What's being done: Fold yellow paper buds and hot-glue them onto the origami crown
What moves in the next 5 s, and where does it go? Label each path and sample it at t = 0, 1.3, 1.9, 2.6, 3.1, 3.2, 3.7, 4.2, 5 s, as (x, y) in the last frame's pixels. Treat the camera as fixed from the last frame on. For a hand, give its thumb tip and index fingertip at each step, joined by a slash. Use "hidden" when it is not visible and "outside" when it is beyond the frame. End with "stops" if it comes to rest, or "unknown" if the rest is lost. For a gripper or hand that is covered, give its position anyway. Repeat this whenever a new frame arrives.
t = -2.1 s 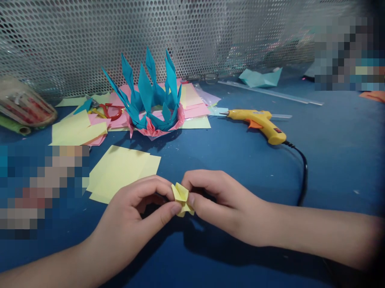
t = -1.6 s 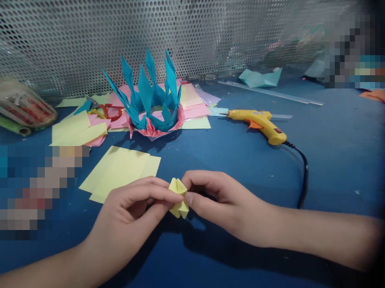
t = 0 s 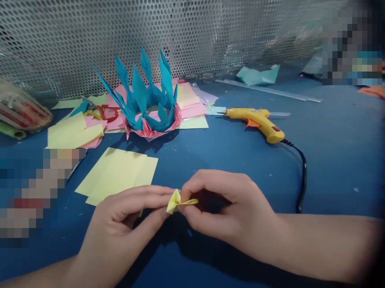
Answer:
folded yellow paper bud: (177, 202) (170, 198) (170, 198) (169, 205) (169, 207) (168, 206) (171, 219) (167, 199) (169, 207)
left hand: (170, 207)/(185, 204) (172, 197)/(186, 183) (177, 201)/(177, 173) (173, 198)/(194, 199) (165, 196)/(179, 176) (166, 203)/(176, 173) (170, 212)/(202, 190) (163, 195)/(180, 195) (183, 223)/(185, 178)
right hand: (185, 206)/(182, 211) (184, 203)/(169, 213) (175, 200)/(175, 196) (177, 202)/(172, 211) (176, 204)/(176, 206) (177, 206)/(177, 208) (172, 225)/(177, 235) (177, 206)/(174, 214) (177, 210)/(176, 219)

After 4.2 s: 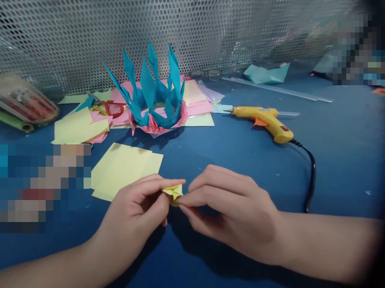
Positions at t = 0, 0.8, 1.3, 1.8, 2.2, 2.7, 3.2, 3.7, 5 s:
folded yellow paper bud: (174, 194) (176, 202) (178, 218) (182, 244) (182, 236) (180, 207) (181, 203) (181, 213) (184, 221)
left hand: (170, 190)/(186, 191) (189, 218)/(191, 174) (189, 232)/(201, 182) (191, 274)/(210, 204) (212, 267)/(227, 226) (191, 214)/(203, 185) (188, 216)/(193, 190) (186, 205)/(192, 235) (188, 220)/(184, 209)
right hand: (184, 201)/(181, 209) (184, 204)/(183, 213) (198, 222)/(191, 228) (198, 263)/(189, 260) (206, 259)/(193, 248) (190, 215)/(188, 219) (195, 208)/(190, 211) (192, 222)/(189, 221) (193, 226)/(185, 232)

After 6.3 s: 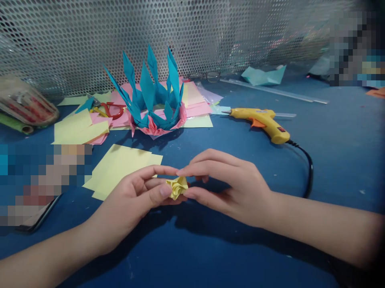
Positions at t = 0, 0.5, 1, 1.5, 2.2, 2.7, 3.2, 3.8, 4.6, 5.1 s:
folded yellow paper bud: (177, 187) (178, 188) (175, 184) (177, 193) (172, 191) (174, 194) (178, 197) (173, 194) (171, 191) (170, 191)
yellow hot glue gun: (260, 119) (260, 119) (260, 119) (260, 119) (255, 117) (259, 103) (257, 106) (250, 117) (231, 145) (229, 147)
left hand: (178, 182)/(182, 171) (181, 186)/(187, 182) (180, 187)/(184, 175) (182, 197)/(177, 188) (184, 202)/(178, 179) (183, 204)/(183, 184) (185, 203)/(183, 184) (181, 198)/(184, 181) (177, 198)/(176, 181) (177, 197)/(176, 182)
right hand: (185, 191)/(177, 177) (187, 185)/(178, 184) (185, 196)/(179, 184) (232, 121)/(251, 122) (250, 128)/(267, 133) (261, 124)/(261, 119) unknown

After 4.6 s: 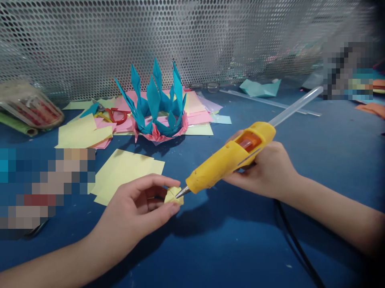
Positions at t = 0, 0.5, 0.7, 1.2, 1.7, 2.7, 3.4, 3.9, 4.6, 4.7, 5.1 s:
yellow hot glue gun: (233, 155) (232, 156) (231, 156) (230, 156) (231, 156) (231, 158) (233, 157) (235, 155) (237, 158) (244, 163) (247, 167)
left hand: (180, 204)/(179, 187) (181, 203)/(180, 188) (179, 202)/(180, 187) (181, 205)/(180, 189) (180, 204)/(179, 187) (176, 206)/(186, 191) (177, 204)/(183, 185) (179, 199)/(178, 181) (180, 199)/(176, 184) (179, 200)/(173, 185) (179, 199)/(172, 184)
right hand: (225, 164)/(237, 169) (225, 162)/(236, 170) (225, 162)/(235, 171) (225, 163)/(236, 172) (226, 161)/(233, 167) (225, 160)/(226, 167) (223, 162)/(229, 165) (224, 159)/(234, 166) (223, 161)/(229, 164) stops

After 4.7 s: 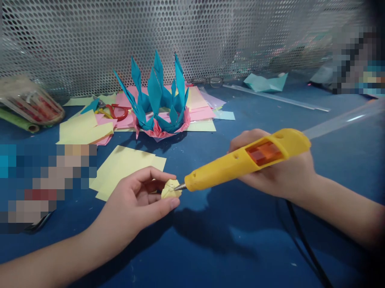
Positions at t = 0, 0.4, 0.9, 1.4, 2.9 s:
folded yellow paper bud: (171, 190) (171, 190) (173, 192) (164, 179) (194, 197)
yellow hot glue gun: (250, 158) (253, 163) (251, 163) (234, 157) (368, 97)
left hand: (181, 196)/(175, 181) (181, 196)/(174, 181) (181, 201)/(176, 185) (170, 182)/(166, 168) (186, 194)/(186, 173)
right hand: (228, 160)/(231, 158) (228, 160)/(232, 159) (232, 161)/(233, 158) (233, 153)/(237, 154) (205, 207)/(195, 207)

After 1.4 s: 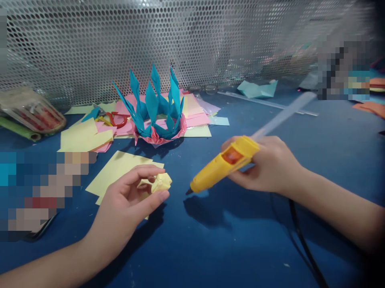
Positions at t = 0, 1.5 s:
folded yellow paper bud: (161, 184) (188, 200)
yellow hot glue gun: (226, 162) (327, 113)
left hand: (167, 187)/(163, 174) (180, 198)/(182, 178)
right hand: (226, 159)/(230, 159) (198, 209)/(188, 209)

